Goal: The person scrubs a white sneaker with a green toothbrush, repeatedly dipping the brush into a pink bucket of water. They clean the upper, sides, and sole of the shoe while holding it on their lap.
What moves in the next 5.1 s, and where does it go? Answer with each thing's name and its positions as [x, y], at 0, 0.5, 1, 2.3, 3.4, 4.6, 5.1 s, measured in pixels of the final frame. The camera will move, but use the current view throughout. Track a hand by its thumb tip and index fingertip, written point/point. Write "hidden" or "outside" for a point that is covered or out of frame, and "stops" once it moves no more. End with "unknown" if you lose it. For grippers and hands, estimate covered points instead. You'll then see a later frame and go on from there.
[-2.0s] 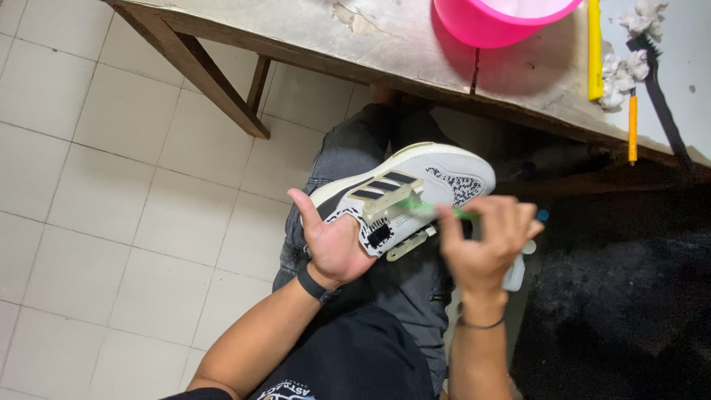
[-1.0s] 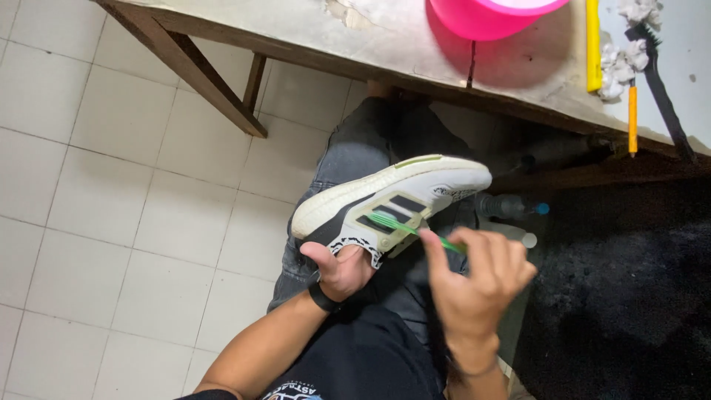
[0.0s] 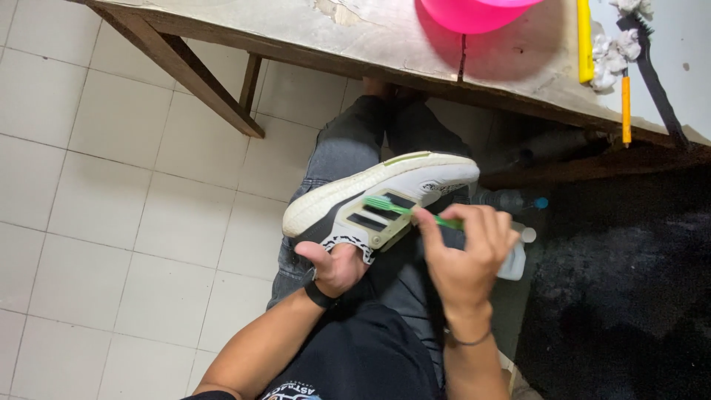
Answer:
white sneaker with black stripes: [378, 201] [374, 198] [342, 182] [332, 167] [349, 190] [339, 181] [344, 176]
green toothbrush: [420, 214] [427, 217] [455, 219] outside [429, 179] [443, 197] [439, 193]
left hand: [303, 259]/[372, 186] [303, 244]/[376, 185] [264, 210]/[328, 155] [257, 219]/[321, 160] [334, 299]/[368, 199] [319, 303]/[370, 205] [332, 236]/[363, 176]
right hand: [418, 211]/[445, 223] [425, 213]/[451, 225] [453, 216]/[481, 227] outside [426, 166]/[460, 170] [440, 189]/[464, 206] [441, 186]/[455, 203]

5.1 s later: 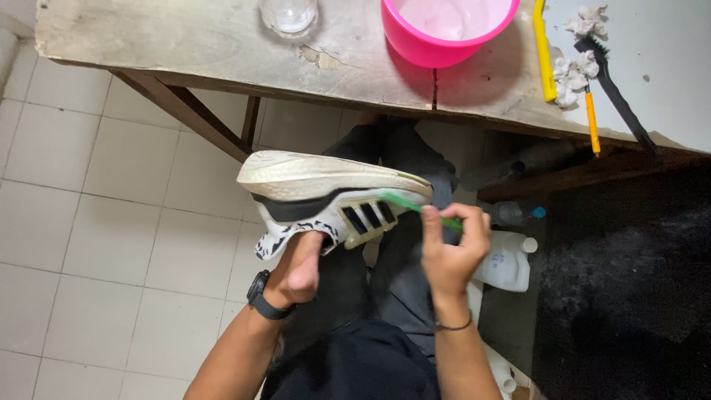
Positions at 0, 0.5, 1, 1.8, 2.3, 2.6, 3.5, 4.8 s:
white sneaker with black stripes: [334, 200] [340, 204] [342, 205] [342, 210] [348, 206] [336, 198] [392, 257] [398, 251]
green toothbrush: [427, 210] [426, 215] [431, 222] [451, 205] [407, 206] [391, 210] [445, 216] [448, 220]
left hand: [325, 255]/[353, 199] [307, 280]/[346, 200] [285, 269]/[354, 194] [297, 279]/[370, 204] [311, 276]/[388, 210] [302, 272]/[383, 207] [327, 204]/[414, 224] [334, 203]/[417, 224]
right hand: [427, 203]/[442, 218] [425, 207]/[438, 221] [429, 215]/[442, 228] [448, 196]/[467, 210] [405, 198]/[431, 209] [390, 202]/[418, 207] [439, 209]/[462, 214] [445, 216]/[467, 221]

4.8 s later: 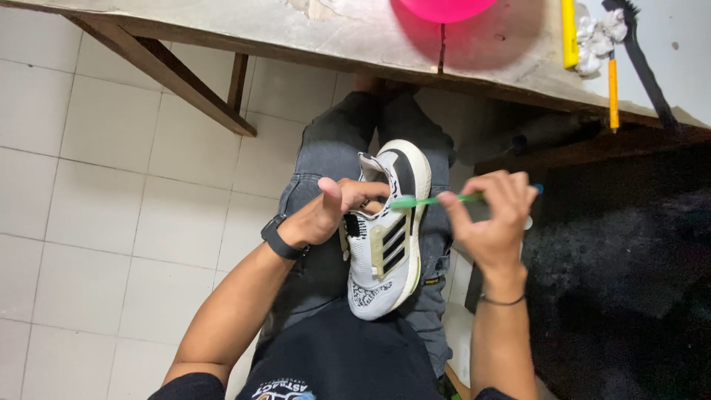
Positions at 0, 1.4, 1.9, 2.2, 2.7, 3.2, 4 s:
white sneaker with black stripes: [389, 232] [387, 233] [386, 238] [384, 233] [350, 223] [360, 247] [343, 241]
green toothbrush: [444, 199] [435, 208] [428, 221] [450, 206] [558, 88] outside hidden
left hand: [319, 180]/[410, 203] [332, 185]/[395, 205] [347, 178]/[397, 205] [334, 180]/[402, 192] [283, 140]/[371, 184] [367, 202]/[327, 220] [329, 170]/[330, 209]
right hand: [441, 194]/[464, 199] [429, 201]/[456, 206] [436, 206]/[459, 214] [436, 205]/[460, 210] [545, 74]/[610, 93] outside unknown

